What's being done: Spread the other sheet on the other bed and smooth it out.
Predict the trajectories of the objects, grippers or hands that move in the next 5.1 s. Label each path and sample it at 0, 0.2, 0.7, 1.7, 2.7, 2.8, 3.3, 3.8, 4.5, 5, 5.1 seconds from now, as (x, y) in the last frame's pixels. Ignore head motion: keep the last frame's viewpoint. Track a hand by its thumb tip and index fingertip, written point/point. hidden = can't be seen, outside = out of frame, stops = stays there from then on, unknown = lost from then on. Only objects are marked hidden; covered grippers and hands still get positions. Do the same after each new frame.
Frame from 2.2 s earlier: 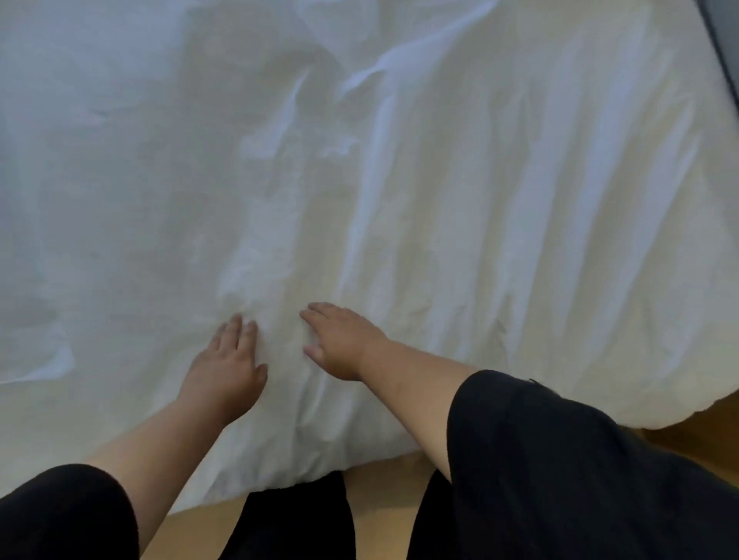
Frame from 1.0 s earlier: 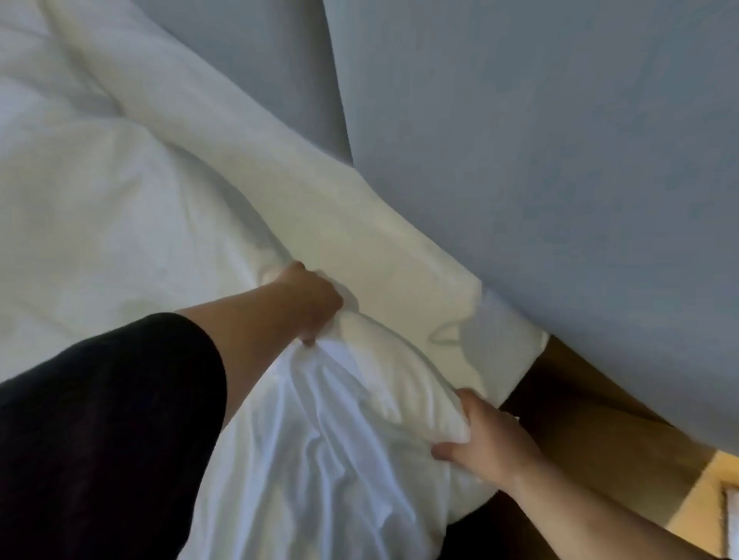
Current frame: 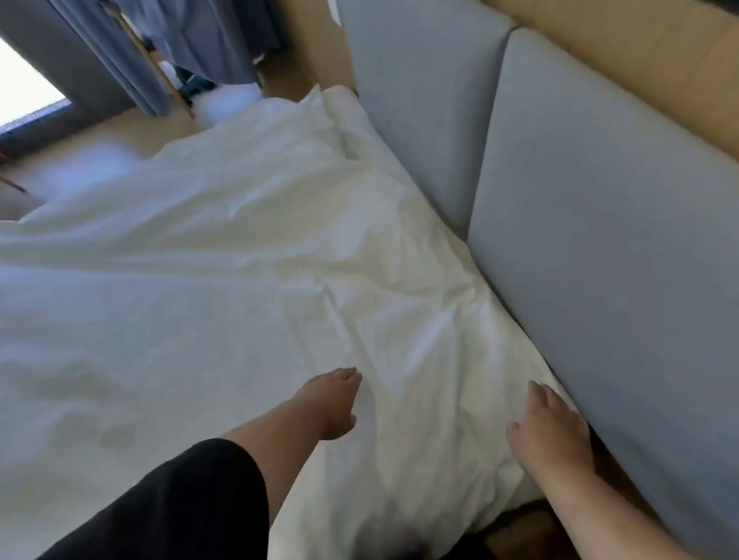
left hand: (351, 412)/(358, 367) (274, 457)/(273, 417) outside outside outside outside outside outside outside outside outside
right hand: (522, 419)/(535, 380) (451, 426)/(456, 376) outside outside outside outside outside outside outside outside outside

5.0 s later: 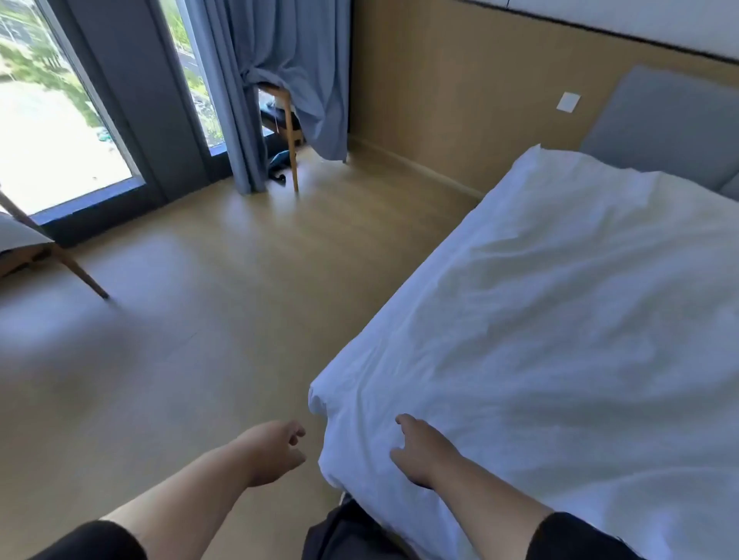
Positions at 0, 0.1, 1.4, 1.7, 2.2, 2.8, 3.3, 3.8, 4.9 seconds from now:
white duvet sheet: (566, 346) (566, 346) (534, 297) (520, 347) (498, 306) (557, 392) (557, 392) (557, 392) (622, 476)
left hand: (302, 454)/(301, 432) (307, 427)/(307, 411) (369, 325)/(386, 343) (324, 368)/(331, 366) (289, 267)/(316, 296) (301, 381)/(315, 378) (419, 533)/(428, 532) outside outside
right hand: (396, 447)/(399, 414) (391, 412)/(397, 389) (386, 299)/(381, 302) (350, 367)/(370, 364) (347, 318)/(353, 309) (367, 453)/(384, 444) outside outside outside

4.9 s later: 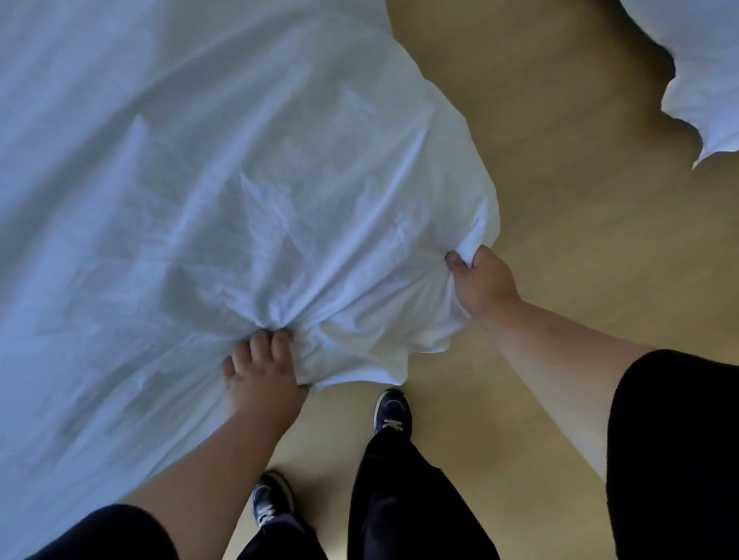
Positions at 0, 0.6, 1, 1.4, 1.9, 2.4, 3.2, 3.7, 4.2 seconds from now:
white duvet sheet: (208, 185) (239, 210) outside stops
left hand: (307, 407)/(277, 348) (406, 441)/(408, 410) (193, 496)/(177, 438) (115, 539)/(92, 488) outside outside unknown
right hand: (451, 251)/(457, 260) (650, 309)/(658, 303) (308, 400)/(311, 345) (234, 442)/(218, 388) outside outside outside outside outside

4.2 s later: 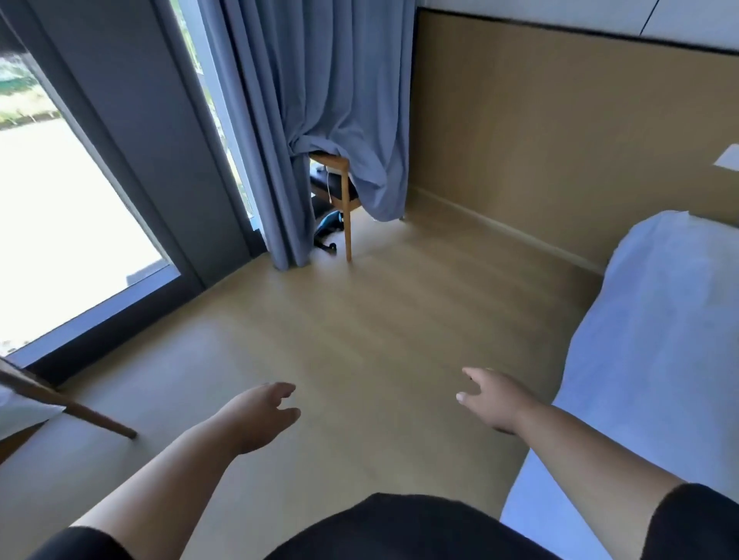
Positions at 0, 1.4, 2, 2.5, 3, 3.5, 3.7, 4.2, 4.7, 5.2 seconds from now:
white duvet sheet: (658, 358) (658, 358) (658, 358) (658, 358) outside outside outside outside outside outside
left hand: (297, 407)/(292, 385) (573, 197)/(579, 199) (609, 167)/(614, 170) (650, 169)/(649, 176) (672, 209)/(667, 210) (669, 224)/(672, 227) (661, 221)/(666, 225) (683, 237)/(675, 238) (706, 242)/(695, 248) outside
right hand: (458, 392)/(465, 365) (629, 240)/(644, 244) (675, 202)/(684, 203) (696, 200)/(702, 209) (688, 236)/(692, 239) (655, 242)/(649, 244) (660, 250)/(653, 258) (691, 254)/(686, 254) outside/(731, 244) outside

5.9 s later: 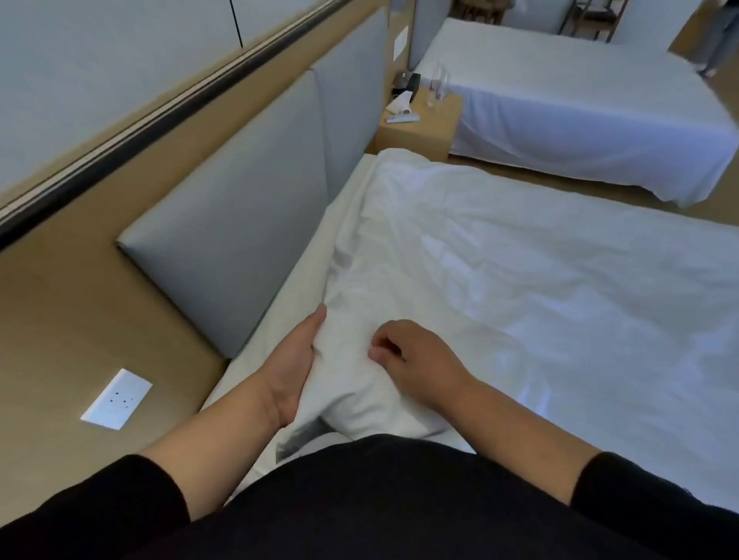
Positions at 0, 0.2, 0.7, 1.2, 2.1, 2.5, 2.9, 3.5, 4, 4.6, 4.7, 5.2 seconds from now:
white duvet sheet: (543, 300) (526, 295) (518, 290) (553, 303) (556, 280) (550, 269) (559, 270) (531, 284) (449, 316) (431, 363) (438, 357) (422, 348)
left hand: (328, 305)/(363, 327) (313, 301)/(353, 318) (312, 301)/(325, 309) (373, 263)/(383, 266) (382, 346)/(391, 356) (457, 306)/(459, 312) (423, 299)/(412, 324) (375, 404)/(381, 401) (345, 401)/(330, 418) (318, 433)/(286, 425) (328, 435)/(292, 429) (312, 427)/(315, 421)
right hand: (368, 354)/(372, 350) (353, 343)/(364, 350) (373, 332)/(370, 347) (421, 303)/(412, 320) (468, 295)/(460, 312) (423, 339)/(425, 338) (495, 285)/(496, 287) (410, 371)/(404, 394) (384, 400)/(413, 385) (453, 381)/(455, 391) (480, 379)/(486, 389) (411, 388)/(419, 379)

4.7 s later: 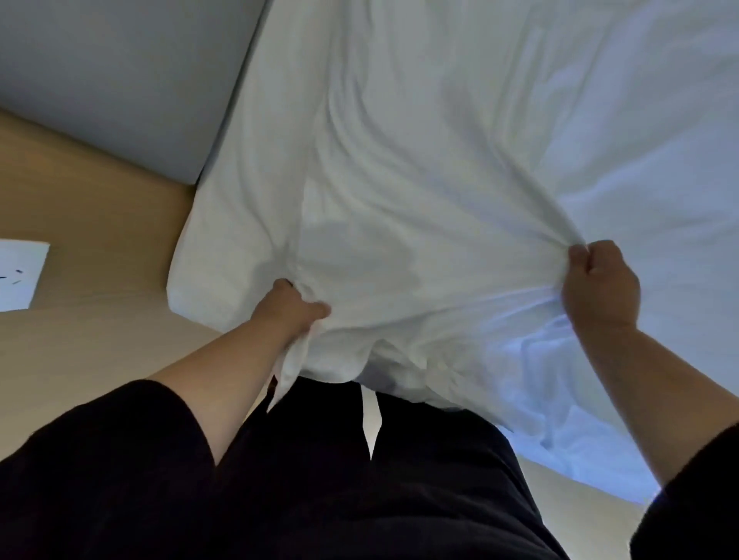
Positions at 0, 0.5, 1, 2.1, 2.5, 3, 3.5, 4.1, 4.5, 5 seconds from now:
white duvet sheet: (508, 196) (493, 195) (348, 111) (473, 257) (488, 287) (509, 322) (449, 320) (367, 288) (403, 274) (559, 309)
left hand: (335, 307)/(290, 289) (309, 305)/(310, 304) (103, 282)/(114, 282) (355, 382)/(352, 307) (386, 386)/(388, 381) (411, 418)/(407, 414) (295, 401)/(290, 372) (144, 341)/(159, 326) (210, 331)/(197, 300) (433, 410)/(439, 370)
right hand: (579, 250)/(584, 266) (460, 258)/(475, 243) (160, 197)/(189, 234) (502, 397)/(546, 393) (448, 446)/(448, 417) (553, 461)/(552, 451) (411, 452)/(407, 418) (304, 354)/(299, 357) (349, 378)/(365, 333) (563, 460)/(611, 464)

